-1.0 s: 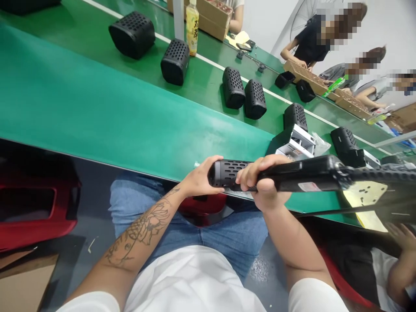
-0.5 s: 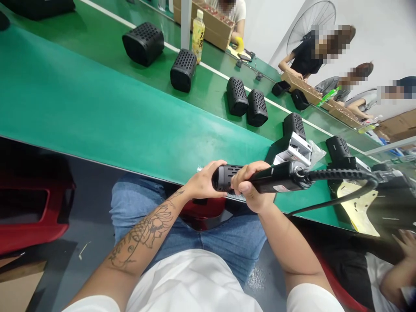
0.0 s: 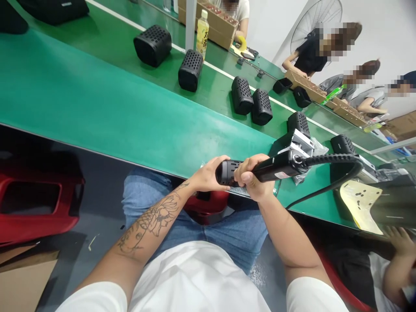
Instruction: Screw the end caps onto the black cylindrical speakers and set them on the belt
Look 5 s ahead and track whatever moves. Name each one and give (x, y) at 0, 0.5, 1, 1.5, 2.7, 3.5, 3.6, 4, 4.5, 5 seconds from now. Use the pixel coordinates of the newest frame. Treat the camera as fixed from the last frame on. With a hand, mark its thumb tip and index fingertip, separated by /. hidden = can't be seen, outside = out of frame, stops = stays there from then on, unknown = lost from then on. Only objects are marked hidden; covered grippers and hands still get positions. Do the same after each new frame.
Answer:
black electric screwdriver: (270, 168) (265, 167) (350, 154) (340, 161) (352, 200) (353, 199) (349, 193) (327, 176) (317, 177) (350, 164)
black perforated speaker: (244, 173) (244, 173) (233, 179) (238, 178) (237, 169) stops
left hand: (230, 190)/(230, 160) (228, 188)/(228, 157) (225, 215)/(218, 189) (239, 192)/(258, 175) (258, 189)/(257, 190) (258, 193)/(265, 188) (247, 187)/(261, 173) (240, 184)/(253, 168) stops
right hand: (240, 176)/(246, 171) (230, 179)/(240, 168) (344, 142)/(333, 146) (336, 149)/(328, 154) (347, 213)/(327, 196) (335, 203)/(321, 190) (330, 195)/(317, 184) (309, 174)/(302, 174) (288, 180)/(291, 178) (328, 156)/(318, 157)

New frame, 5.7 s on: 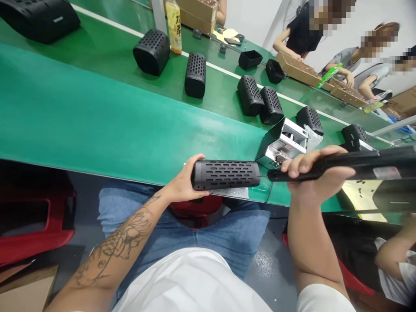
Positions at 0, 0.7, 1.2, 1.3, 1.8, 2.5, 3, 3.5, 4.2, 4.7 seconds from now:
black electric screwdriver: (348, 166) (279, 171) (279, 178) (305, 169) (321, 146) (325, 145) (330, 180) (243, 181) (235, 176) (263, 190)
left hand: (207, 193)/(202, 156) (209, 192)/(205, 155) (208, 193)/(203, 156) (207, 192)/(202, 157) (208, 194)/(202, 156) (208, 191)/(207, 162) (211, 194)/(209, 161) (215, 195)/(212, 162) (216, 196)/(214, 162) (207, 196)/(207, 162)
right hand: (344, 165)/(317, 154) (246, 183)/(252, 177) (245, 196)/(249, 184) (283, 172)/(272, 167) (310, 133)/(309, 142) (322, 128)/(316, 140) (327, 177)/(305, 163) (199, 190)/(218, 183) (189, 193)/(215, 184) (229, 213)/(233, 188)

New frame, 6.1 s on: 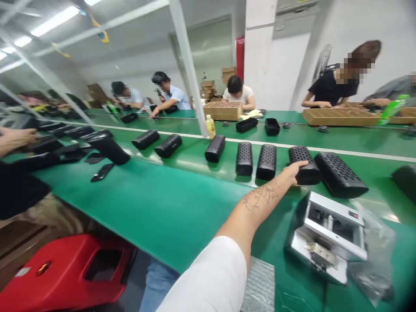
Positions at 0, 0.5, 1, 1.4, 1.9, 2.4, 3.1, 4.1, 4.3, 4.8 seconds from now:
black electric screwdriver: hidden hidden hidden outside outside outside hidden outside outside (368, 277)
black perforated speaker: (304, 165) (183, 188) (141, 204) (149, 201) stops
black perforated speaker: (244, 159) (244, 159) (244, 159) (244, 159) (246, 157) (218, 233) (237, 273) (235, 279) (234, 281) (235, 274)
left hand: (309, 163)/(306, 169) (180, 195)/(185, 190) (148, 198)/(145, 187) (245, 177)/(232, 165) (248, 158)/(241, 159) (198, 253)/(205, 218) (212, 292)/(216, 240) (208, 294)/(215, 249) (208, 293)/(214, 250) (212, 288)/(214, 245)

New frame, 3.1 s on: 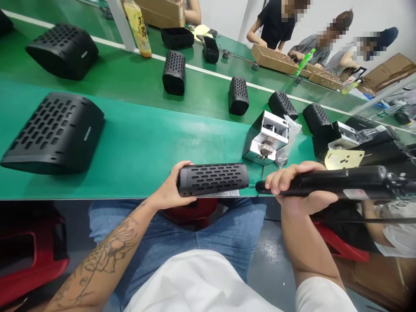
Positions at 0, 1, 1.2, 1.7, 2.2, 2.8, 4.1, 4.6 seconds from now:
black electric screwdriver: (328, 184) (289, 178) (289, 179) (300, 135) (297, 172) (258, 184) (289, 173) (209, 176)
left hand: (195, 198)/(190, 163) (191, 201)/(192, 169) (190, 202)/(190, 169) (193, 197)/(189, 167) (195, 198)/(191, 165) (198, 201)/(196, 167) (200, 197)/(195, 164) (205, 196)/(198, 164)
right hand: (339, 198)/(300, 171) (271, 195)/(263, 182) (275, 196)/(266, 181) (287, 124)/(286, 134) (292, 187)/(266, 169) (225, 199)/(227, 186) (287, 176)/(269, 158) (170, 193)/(195, 179)

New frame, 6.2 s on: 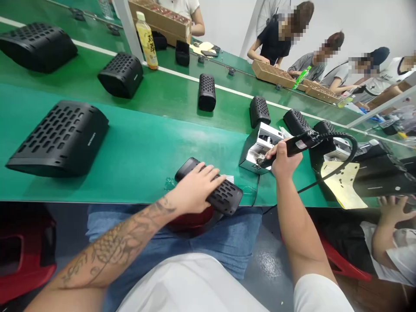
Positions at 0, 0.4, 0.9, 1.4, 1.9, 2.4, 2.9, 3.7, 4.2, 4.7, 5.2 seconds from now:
black electric screwdriver: (291, 147) (309, 181) (282, 177) (272, 178) (309, 153) (306, 162) (251, 184) (274, 217) (274, 263) (263, 274) (258, 211)
left hand: (211, 201)/(229, 182) (215, 196)/(219, 167) (216, 196)/(220, 167) (216, 195)/(219, 166) (213, 198)/(218, 168) (208, 199)/(214, 168) (210, 200)/(216, 168) (221, 204)/(223, 208) (207, 198)/(211, 204) (207, 204)/(220, 206) (189, 202)/(184, 169)
right hand: (281, 139)/(280, 146) (293, 186)/(282, 171) (262, 179)/(262, 173) (250, 185)/(255, 182) (296, 146)/(291, 148) (289, 155)/(285, 155) (223, 194)/(227, 186) (302, 256)/(280, 213) outside/(290, 296) outside/(240, 264) (231, 210)/(232, 196)

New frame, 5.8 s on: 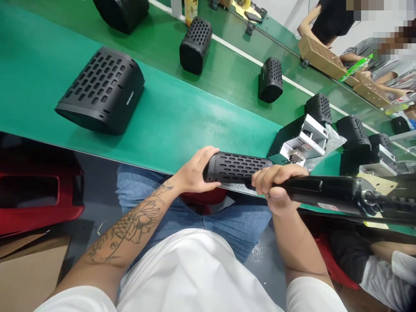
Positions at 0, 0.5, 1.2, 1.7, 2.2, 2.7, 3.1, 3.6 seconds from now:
black electric screwdriver: (318, 192) (336, 171) (381, 171) (285, 183) (272, 184) (383, 216) (339, 172) (326, 190)
black perforated speaker: (239, 170) (238, 168) (240, 170) (239, 171) (241, 171) (236, 163) (251, 81) (257, 84)
left hand: (217, 182)/(220, 150) (215, 181)/(216, 151) (219, 187)/(222, 155) (223, 187)/(224, 156) (225, 187)/(226, 156) (215, 177)/(217, 146) (255, 97)/(240, 78) (299, 100)/(285, 84)
right hand: (269, 191)/(276, 188) (311, 175)/(292, 163) (380, 160)/(350, 155) (251, 199)/(249, 179) (224, 199)/(238, 185) outside/(330, 204) (345, 171)/(314, 165) (331, 192)/(310, 183)

